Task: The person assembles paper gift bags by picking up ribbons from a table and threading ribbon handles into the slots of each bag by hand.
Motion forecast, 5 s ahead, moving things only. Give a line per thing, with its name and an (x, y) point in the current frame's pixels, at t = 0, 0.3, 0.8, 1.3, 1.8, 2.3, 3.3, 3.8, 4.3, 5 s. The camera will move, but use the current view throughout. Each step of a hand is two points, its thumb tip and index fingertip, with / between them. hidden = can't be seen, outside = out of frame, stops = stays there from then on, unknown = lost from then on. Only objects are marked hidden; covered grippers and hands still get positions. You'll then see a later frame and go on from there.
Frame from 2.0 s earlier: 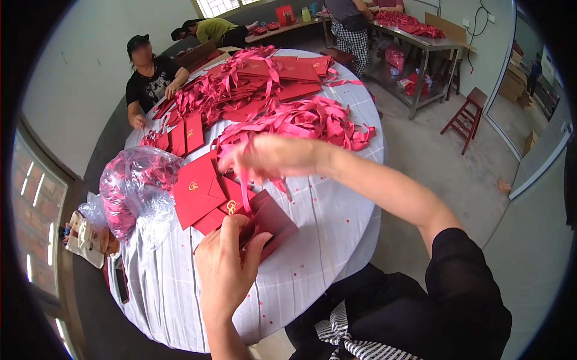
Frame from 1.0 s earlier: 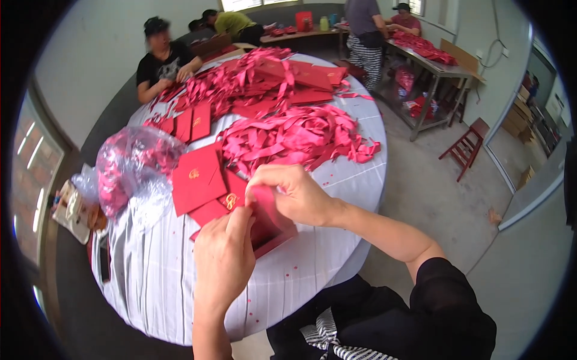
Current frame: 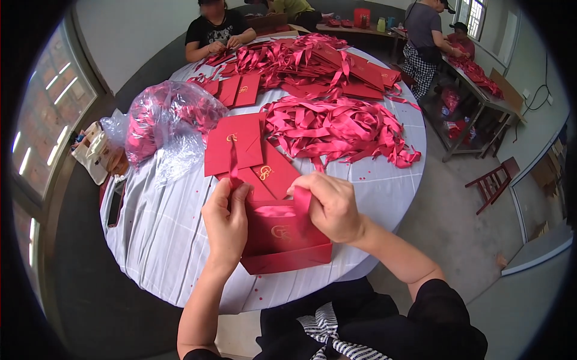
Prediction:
red paper gift bag with gold logo: (282, 236) (283, 239) (244, 233) (272, 222) (296, 206) (284, 209) (267, 193) (261, 197) (263, 201) (259, 179)
pink satin ribbon: (275, 211) (275, 209) (280, 157) (268, 171) (256, 187) (302, 178) (271, 143) hidden hidden hidden
pink satin ribbon: hidden hidden hidden hidden hidden hidden (331, 134) (337, 201) (332, 206) (317, 227)
left hand: (244, 185)/(243, 192) (242, 186)/(245, 194) (273, 192)/(286, 200) (239, 216)/(244, 200) (254, 204)/(264, 192) (234, 218)/(234, 214) (229, 194)/(228, 191) (223, 190)/(229, 184) (229, 193)/(236, 188) (238, 207)/(238, 188)
right hand: (300, 188)/(298, 184) (302, 178)/(295, 183) (271, 207)/(269, 189) (273, 203)/(280, 196) (303, 198)/(299, 165) (350, 164)/(340, 149) (329, 126)/(323, 123) (252, 190)/(256, 196) (250, 195)/(259, 198) (251, 198)/(257, 209)

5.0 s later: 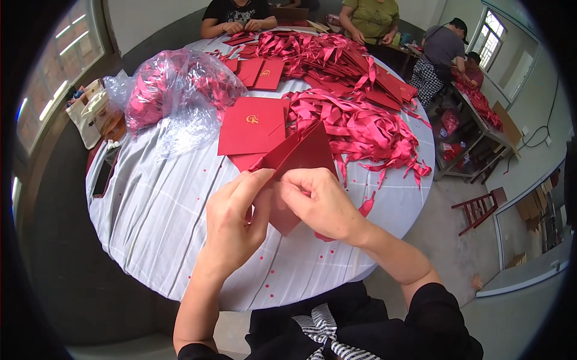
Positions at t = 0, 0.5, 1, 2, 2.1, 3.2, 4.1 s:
red paper gift bag with gold logo: (293, 166) (299, 164) (292, 213) (308, 196) (310, 195) (314, 190) (328, 184)
pink satin ribbon: (347, 225) (371, 206) (346, 236) (330, 233) (332, 231) (303, 219) (365, 203)
left hand: (262, 194)/(268, 173) (261, 196)/(270, 177) (269, 202)/(271, 187) (285, 208)/(287, 199) (284, 207)/(286, 198) (284, 197)/(284, 191) (309, 175)/(319, 163)
right hand: (280, 186)/(284, 199) (274, 191)/(283, 188) (289, 194)/(292, 189) (272, 154)/(275, 162) (268, 153)/(271, 162) (324, 236)/(322, 231) (419, 211)/(416, 204)

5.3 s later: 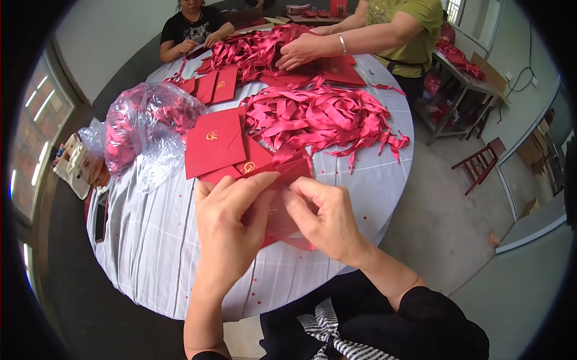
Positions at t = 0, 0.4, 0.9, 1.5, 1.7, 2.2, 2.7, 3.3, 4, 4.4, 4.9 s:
red paper gift bag with gold logo: (279, 207) (285, 198) (291, 201) (292, 199) (291, 201) (292, 202) (287, 200) (288, 201) (266, 218) (267, 234) (264, 251)
pink satin ribbon: (284, 155) (281, 158) hidden hidden hidden hidden hidden hidden (213, 198) (200, 209) (178, 197)
pink satin ribbon: (293, 241) (290, 230) (308, 229) (281, 153) (287, 128) (290, 137) (291, 153) (300, 133) (255, 195) (253, 214) (245, 222)
left hand: (265, 195)/(272, 178) (267, 200)/(276, 179) (279, 203)/(283, 198) (269, 196)/(274, 192) (265, 195)/(271, 189) (281, 200)/(274, 195) (281, 196)/(275, 199) (278, 193)/(271, 196) (189, 207)/(188, 211) (216, 200)/(242, 203) (195, 202)/(205, 206)
right hand: (286, 193)/(295, 202) (291, 193)/(299, 183) (292, 185)/(302, 182) (264, 112)/(261, 121) (290, 62)/(280, 70) (271, 159)/(268, 170) (304, 118)/(312, 162) (274, 153)/(263, 161) (271, 147)/(261, 160) (264, 167)/(263, 175) (259, 193)/(257, 191)

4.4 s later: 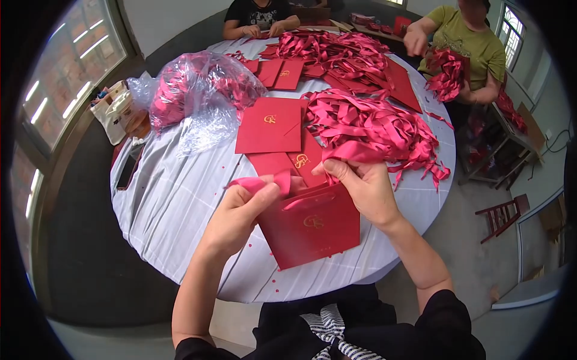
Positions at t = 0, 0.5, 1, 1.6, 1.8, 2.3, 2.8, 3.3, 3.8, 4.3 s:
red paper gift bag with gold logo: (311, 225) (302, 240) (296, 249) (303, 247) (304, 253) (302, 254) (303, 252) (299, 255) (305, 253) (306, 250)
pink satin ribbon: (248, 184) (226, 168) (247, 196) (260, 197) (260, 197) (260, 197) (256, 190) (250, 188) (258, 194) (258, 194)
pink satin ribbon: (308, 202) (295, 208) (287, 217) (289, 218) (288, 221) (284, 227) (283, 228) (280, 229) (288, 223) (296, 221)
left hand: (272, 179)/(294, 189) (247, 177)/(255, 183) (241, 195)/(252, 196) (326, 299)/(323, 245) (328, 301)/(324, 246) (328, 301)/(324, 248) (331, 297)/(327, 246) (327, 301)/(324, 249) (328, 299)/(325, 246) (329, 297)/(333, 252)
right hand: (327, 161)/(322, 168) (311, 185)/(309, 182) (322, 160)/(318, 169) (317, 193)/(316, 184) (307, 220)/(304, 209) (299, 219)/(303, 216) (265, 221)/(277, 212) (261, 209)/(268, 202) (258, 187)/(266, 177) (312, 198)/(323, 210)

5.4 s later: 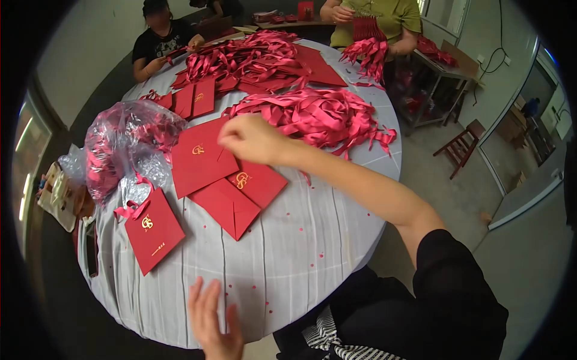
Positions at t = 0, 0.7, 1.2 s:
pink satin ribbon: hidden (323, 130) (331, 191)
left hand: (231, 307)/(217, 284) (193, 177)/(170, 168) (187, 174)/(172, 171)
right hand: (224, 142)/(224, 142) (328, 126)/(329, 123) (339, 231)/(336, 225)

